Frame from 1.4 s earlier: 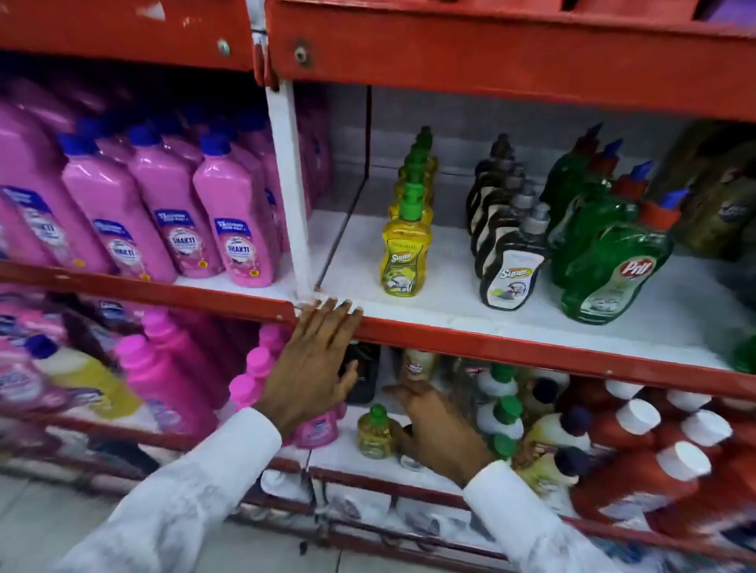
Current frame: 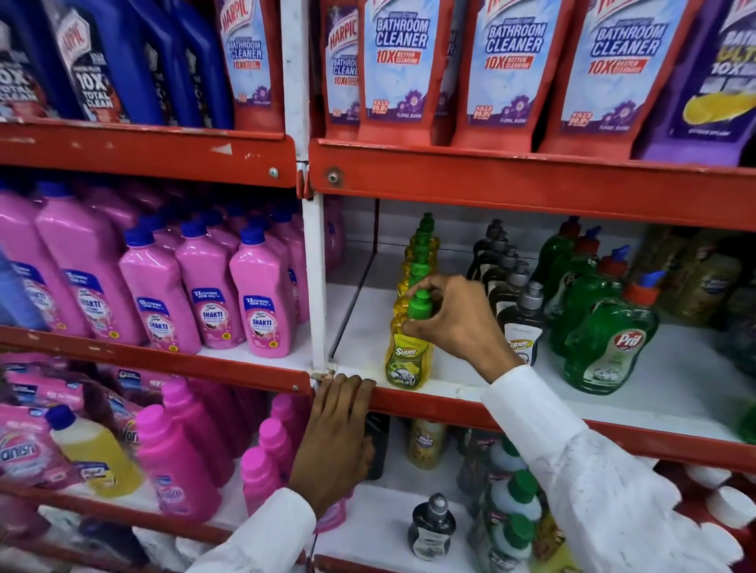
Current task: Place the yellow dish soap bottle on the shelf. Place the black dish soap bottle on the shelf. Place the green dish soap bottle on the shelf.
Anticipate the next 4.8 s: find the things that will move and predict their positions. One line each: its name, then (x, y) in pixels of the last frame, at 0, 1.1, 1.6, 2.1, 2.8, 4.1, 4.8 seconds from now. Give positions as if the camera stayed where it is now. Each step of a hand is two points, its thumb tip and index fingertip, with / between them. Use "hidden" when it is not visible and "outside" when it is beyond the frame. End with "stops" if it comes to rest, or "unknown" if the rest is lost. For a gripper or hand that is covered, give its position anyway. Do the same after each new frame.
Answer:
black dish soap bottle: (432, 529) (432, 529) (455, 515) (560, 372) (522, 361) (513, 358) (513, 358)
green Pril dish soap bottle: hidden outside outside outside outside (664, 373) (620, 369)
left hand: (366, 447)/(367, 388) (455, 426)/(474, 386) (461, 432)/(479, 390) (472, 436)/(477, 404) (481, 450)/(481, 400) (546, 467)/(560, 417) (611, 417)/(593, 377)
right hand: (402, 330)/(407, 302) (447, 501)/(450, 493) (456, 506)/(458, 495) (561, 354)/(567, 310) (522, 338)/(523, 297) (630, 378)/(691, 369) (649, 417)/(647, 380)

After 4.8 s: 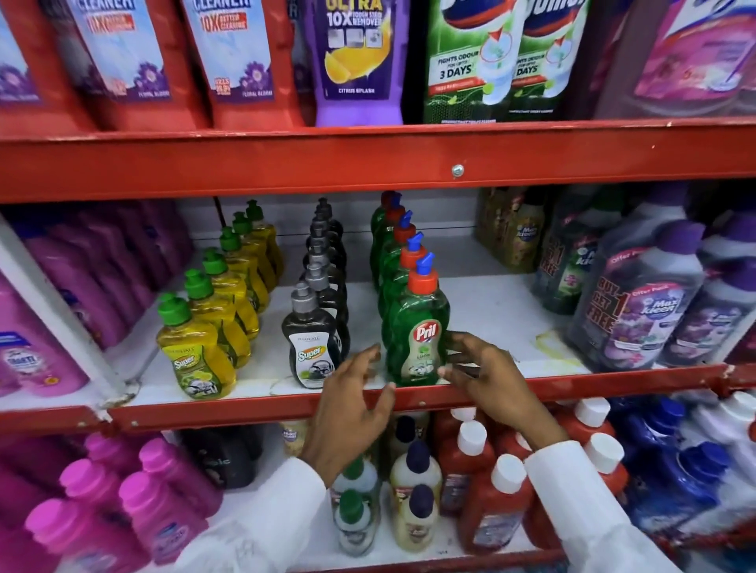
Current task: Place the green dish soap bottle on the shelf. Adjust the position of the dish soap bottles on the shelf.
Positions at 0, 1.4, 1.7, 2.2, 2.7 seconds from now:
left hand: (395, 383)/(385, 346) (298, 376)/(296, 349) (306, 379)/(304, 351) (138, 380)/(120, 347) (178, 383)/(186, 356)
right hand: (439, 373)/(440, 338) (333, 371)/(332, 346) (340, 375)/(341, 348) (241, 380)/(237, 352) (213, 380)/(218, 353)

